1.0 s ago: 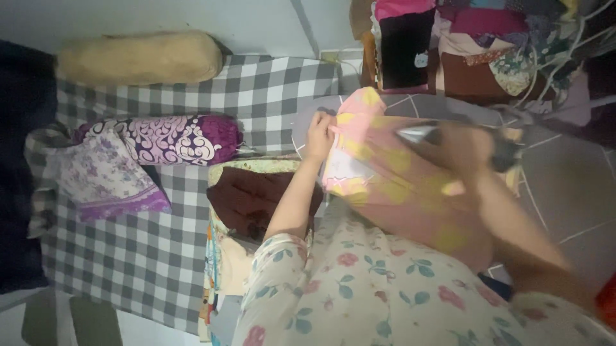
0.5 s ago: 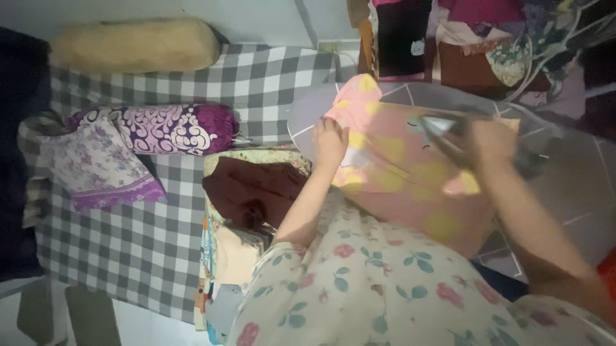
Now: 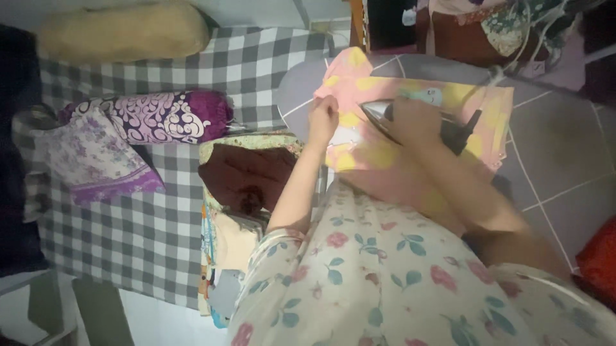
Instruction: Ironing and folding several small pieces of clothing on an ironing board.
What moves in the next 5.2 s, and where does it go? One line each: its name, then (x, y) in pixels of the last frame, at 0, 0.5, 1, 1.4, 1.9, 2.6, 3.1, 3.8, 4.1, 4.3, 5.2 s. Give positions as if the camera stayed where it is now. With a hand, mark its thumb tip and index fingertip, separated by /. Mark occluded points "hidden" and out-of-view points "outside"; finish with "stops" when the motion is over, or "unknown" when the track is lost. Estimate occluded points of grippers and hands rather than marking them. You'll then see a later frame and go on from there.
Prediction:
pink shirt with yellow pear print: (412, 149) (406, 142) (405, 140) (411, 131) (408, 127) (404, 148) (405, 151) (424, 124) (424, 120) (418, 116) (427, 105)
silver and black clothes iron: (419, 123) (430, 140) (415, 116) (390, 79) (362, 53) (481, 130) outside outside (613, 162) (506, 159) (424, 146)
left hand: (335, 109)/(335, 107) (336, 112)/(343, 96) (332, 105)/(331, 93) (332, 104)/(322, 92) (323, 107)/(325, 102) (328, 95)/(333, 92) (328, 100)/(345, 83) (341, 64)/(336, 41) (332, 139)/(318, 134) (330, 157)/(326, 151) (336, 159)/(329, 153)
right hand: (382, 118)/(401, 110) (402, 140)/(420, 134) (392, 122)/(409, 115) (365, 87)/(383, 77) (341, 64)/(350, 56) (443, 130)/(471, 114) (502, 110)/(525, 101) (567, 69)/(605, 52) (558, 158)/(596, 167) (497, 161)/(537, 155) (383, 149)/(399, 124)

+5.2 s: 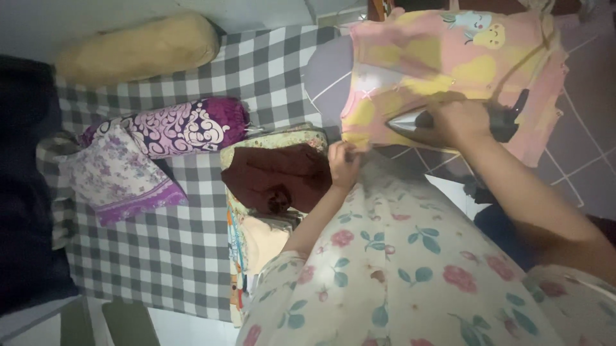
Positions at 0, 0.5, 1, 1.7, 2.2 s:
silver and black clothes iron: (454, 122) (476, 143) outside stops
left hand: (357, 151)/(350, 145) (358, 154)/(357, 151) (347, 158)/(353, 150) (334, 120)/(344, 111) (344, 81)/(332, 66)
right hand: (408, 133)/(423, 106) (442, 144)/(450, 125) (530, 163)/(549, 151) (540, 133)/(544, 128) (593, 121)/outside

